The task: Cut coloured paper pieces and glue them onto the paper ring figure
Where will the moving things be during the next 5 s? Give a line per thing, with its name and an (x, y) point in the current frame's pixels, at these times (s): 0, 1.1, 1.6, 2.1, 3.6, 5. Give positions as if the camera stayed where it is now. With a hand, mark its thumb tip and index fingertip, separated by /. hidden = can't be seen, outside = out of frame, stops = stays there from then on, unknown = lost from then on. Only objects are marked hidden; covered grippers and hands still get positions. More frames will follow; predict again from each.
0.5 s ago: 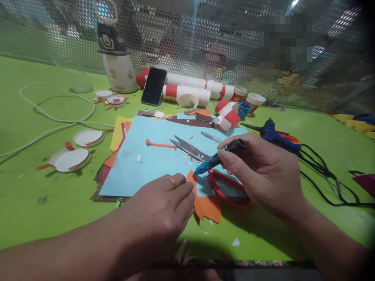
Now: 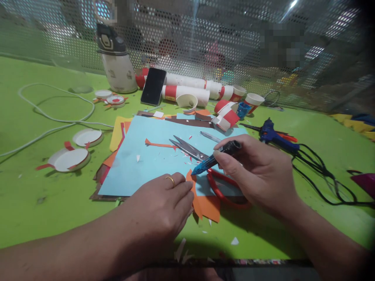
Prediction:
blue and black marker pen: (216, 158) (215, 159) (213, 161) (239, 154) (214, 161) (212, 161)
right hand: (217, 155)/(218, 156) (215, 157)/(216, 157) (212, 160)/(214, 161) (241, 149)/(242, 156) (212, 158)/(216, 162) (209, 159)/(214, 161)

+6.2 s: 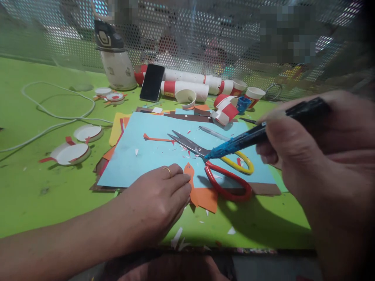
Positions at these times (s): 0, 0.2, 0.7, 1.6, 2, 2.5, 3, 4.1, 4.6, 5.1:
blue and black marker pen: (229, 142) (243, 139) (212, 149) (209, 150) (206, 150) (203, 150) hidden (338, 72) (269, 83) (262, 90)
left hand: (187, 197)/(191, 200) (187, 197)/(191, 199) (187, 198)/(190, 199) (187, 198)/(191, 198) (186, 197)/(191, 198) (187, 198)/(191, 198) (187, 198)/(192, 199) (190, 194)/(203, 194) (192, 196)/(199, 202) (192, 198)/(193, 201)

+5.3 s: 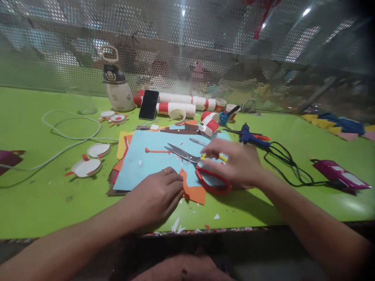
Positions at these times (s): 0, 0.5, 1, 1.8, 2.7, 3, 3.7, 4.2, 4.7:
pointed orange paper cutout: (185, 183) (185, 183) (185, 183) (189, 173) (184, 155) (183, 156) (186, 161) (187, 164) (202, 157)
left hand: (183, 192)/(184, 197) (171, 184)/(178, 187) (174, 173)/(179, 162) (188, 159)/(186, 144) (188, 149)/(181, 150) (187, 150)/(182, 153) (189, 156)/(184, 159) (191, 161)/(187, 163) (160, 135)/(159, 138)
right hand: (205, 156)/(205, 153) (193, 196)/(195, 193) (185, 203)/(193, 192) (193, 169)/(194, 171) (182, 163)/(189, 169) (190, 151)/(193, 159) (188, 155)/(193, 161) (190, 156)/(195, 164) (206, 149)/(208, 154)

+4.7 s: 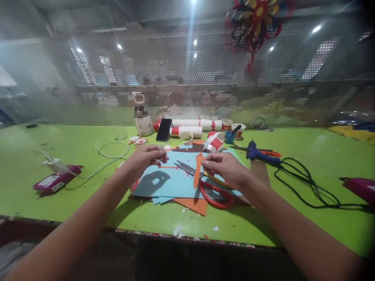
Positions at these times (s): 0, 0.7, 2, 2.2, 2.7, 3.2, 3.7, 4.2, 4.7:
pointed orange paper cutout: (198, 169) (196, 172) (155, 145) (159, 140) (169, 137) (150, 128) (145, 128) (148, 133) (160, 136)
scissors with red and yellow handles: (202, 178) (202, 178) (202, 178) (202, 178) (202, 178) (199, 176) (205, 174) (206, 169) (204, 162)
curved white paper cup piece: (186, 136) (186, 136) (183, 136) (183, 134) (184, 139) (173, 139) (168, 137) (172, 141) (184, 148)
left hand: (167, 152)/(167, 155) (204, 172)/(200, 178) (168, 146)/(168, 148) (169, 140)/(172, 142) (182, 142)/(179, 143) (169, 135)/(166, 137) (164, 133)/(161, 134) (167, 134)/(165, 136) (180, 141)/(177, 144)
right hand: (200, 163)/(204, 167) (199, 167)/(201, 172) (187, 143)/(187, 139) (188, 140)/(188, 136) (186, 142)/(187, 140) (213, 185)/(205, 174) (210, 181)/(206, 171) (205, 176)/(206, 173) (204, 163)/(204, 169)

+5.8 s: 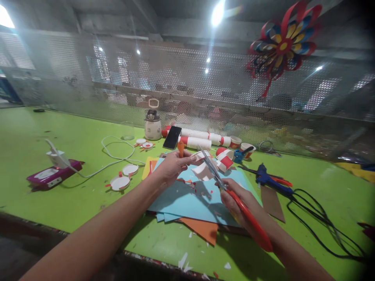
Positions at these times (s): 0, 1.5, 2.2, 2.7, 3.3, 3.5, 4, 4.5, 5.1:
pointed orange paper cutout: (181, 148) (170, 148) (172, 149) (178, 152) (187, 158) (190, 158) stops
scissors with red and yellow handles: (220, 183) (225, 184) (226, 201) stops
curved white paper cup piece: (201, 166) (193, 176) (197, 172) (193, 151) (198, 152) stops
small white paper strip: hidden (181, 155) (183, 156) (190, 160) (204, 167) (207, 169) (211, 172) stops
left hand: (199, 158)/(193, 159) (179, 150)/(181, 151) (182, 152)/(183, 153) unknown
right hand: (219, 190)/(218, 192) (223, 189)/(225, 185) (203, 170)/(208, 170) (195, 143)/(199, 140) (208, 165)/(207, 173) (210, 169)/(213, 176) (219, 173)/(215, 178) (215, 178)/(215, 180) (213, 178)/(214, 181)

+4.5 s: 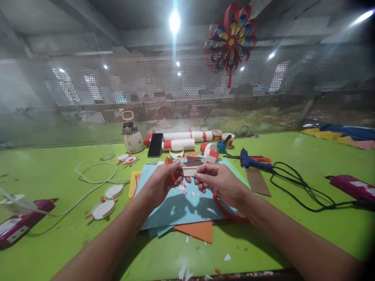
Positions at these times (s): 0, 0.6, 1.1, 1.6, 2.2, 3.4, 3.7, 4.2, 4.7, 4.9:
pointed orange paper cutout: (169, 163) (169, 164) (164, 161) (153, 154) (153, 152) (162, 157) (163, 158) (160, 158) (166, 159) (174, 161)
scissors with red and yellow handles: (217, 199) (217, 199) (217, 199) (211, 187) (199, 183) (200, 183) (201, 184) (207, 181) (209, 190) (209, 191)
small white paper strip: (189, 171) (190, 171) (184, 166) (175, 157) (174, 151) (184, 157) (184, 157) (180, 158) (182, 166) (190, 171)
left hand: (180, 161)/(187, 173) (188, 170)/(185, 176) (183, 165)/(180, 171) (174, 156)/(170, 162) (170, 152)/(169, 153) (181, 158)/(179, 162) (182, 159)/(180, 162) (179, 158)/(177, 163) (182, 167)/(179, 168) (189, 171)/(185, 173)
right hand: (195, 176)/(197, 177) (193, 176)/(197, 178) (210, 174)/(206, 172) (226, 201)/(211, 182) (201, 191)/(199, 198) (204, 188)/(197, 193) (202, 189)/(198, 196) (201, 189)/(205, 187) (215, 196)/(212, 187) (200, 174)/(199, 176)

